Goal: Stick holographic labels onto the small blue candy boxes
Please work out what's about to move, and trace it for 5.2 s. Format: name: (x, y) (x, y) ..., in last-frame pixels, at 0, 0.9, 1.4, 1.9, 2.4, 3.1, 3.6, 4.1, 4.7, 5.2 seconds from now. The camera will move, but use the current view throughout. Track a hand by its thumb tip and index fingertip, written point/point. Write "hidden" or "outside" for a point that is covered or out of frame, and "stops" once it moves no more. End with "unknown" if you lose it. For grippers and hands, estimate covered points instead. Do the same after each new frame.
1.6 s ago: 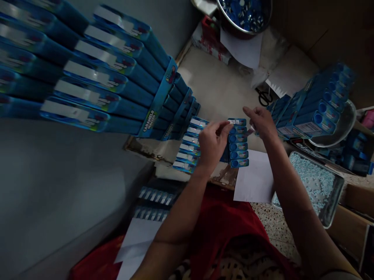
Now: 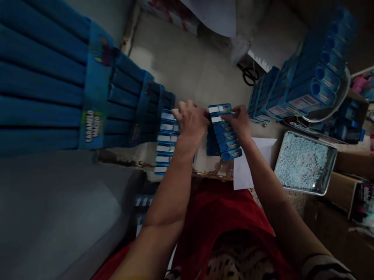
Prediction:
folded white-backed label sheet: (252, 163) (257, 168) (251, 173) (250, 178) (254, 170) (252, 168) stops
holographic label strip: hidden hidden hidden hidden (267, 166) (228, 135) (220, 127) stops
holographic label strip: hidden hidden hidden hidden (272, 181) (237, 148) (229, 139) (235, 137) (223, 147) (222, 138)
left hand: (209, 114)/(207, 117) (252, 158)/(250, 151) (247, 160)/(243, 157) unknown
right hand: (222, 113)/(232, 110) (261, 165)/(259, 165) (254, 157)/(251, 153) (252, 166)/(247, 161) (267, 172)/(269, 173) (235, 133)/(237, 136) (226, 123)/(229, 126) (226, 119)/(240, 121) (226, 139)/(237, 131) (229, 132)/(240, 126)

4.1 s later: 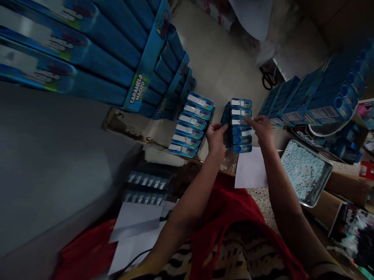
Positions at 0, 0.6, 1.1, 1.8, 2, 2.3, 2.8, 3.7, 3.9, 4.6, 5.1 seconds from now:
folded white-backed label sheet: (251, 168) (251, 168) (251, 168) (251, 168) (251, 168) (253, 165) (243, 170) (243, 169) (244, 169) (248, 169) (248, 169)
holographic label strip: (248, 133) (238, 139) (236, 132) stops
holographic label strip: hidden hidden hidden hidden hidden hidden hidden hidden (264, 164) (263, 162) (234, 139)
left hand: (229, 121)/(221, 126) (233, 136)/(228, 139) (230, 128)/(227, 132) (233, 105)/(234, 98) unknown
right hand: (243, 115)/(254, 120) (242, 133)/(252, 128) (243, 128)/(254, 125) (252, 122)/(249, 114) (247, 120)/(243, 114) (260, 138)/(255, 133) (259, 165)/(256, 162) (256, 164)/(253, 161) (264, 166)/(263, 167) (270, 162)/(269, 165) (242, 136)/(243, 140)

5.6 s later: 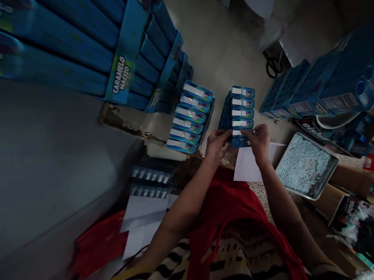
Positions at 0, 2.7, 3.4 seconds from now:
folded white-backed label sheet: (250, 163) (258, 161) (246, 161)
left hand: (233, 129)/(225, 131) (172, 168)/(164, 147) (260, 149)/(254, 146)
right hand: (243, 129)/(255, 130) (245, 149)/(242, 144) (257, 158)/(254, 158)

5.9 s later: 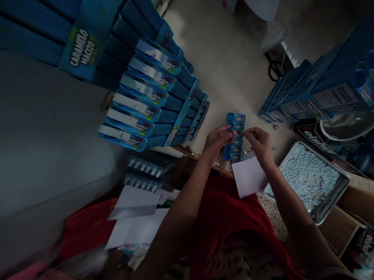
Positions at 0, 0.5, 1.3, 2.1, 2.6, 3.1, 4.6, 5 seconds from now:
holographic label strip: (238, 132) (231, 116) stops
holographic label strip: hidden (233, 131) (239, 127) (226, 124) (230, 124) stops
holographic label strip: hidden hidden hidden hidden hidden hidden (277, 169) (260, 161)
left hand: (230, 131)/(230, 127) (226, 113)/(222, 117) (223, 115)/(219, 115) (222, 123)/(220, 127) (225, 125)/(219, 125) (262, 155)/(264, 150) (263, 149)/(264, 155) (256, 158)/(260, 155)
right hand: (243, 130)/(244, 135) (238, 113)/(239, 119) (241, 110)/(250, 116) (236, 123)/(244, 119) (240, 121)/(247, 121) (271, 157)/(281, 154) (281, 165)/(280, 168) (266, 160)/(265, 162)

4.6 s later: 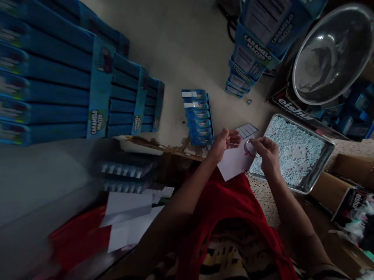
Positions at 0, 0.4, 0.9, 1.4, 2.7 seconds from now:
holographic label strip: (247, 145) (233, 139) (232, 136) (218, 133) (201, 112)
left hand: (229, 126)/(238, 133) (219, 136)/(228, 133) (201, 131)/(209, 133) (198, 129)/(198, 134) (184, 126)/(191, 128)
right hand: (250, 139)/(252, 144) (235, 137)/(237, 140) (227, 138)/(234, 142) (210, 128)/(216, 133) (187, 102)/(205, 106)

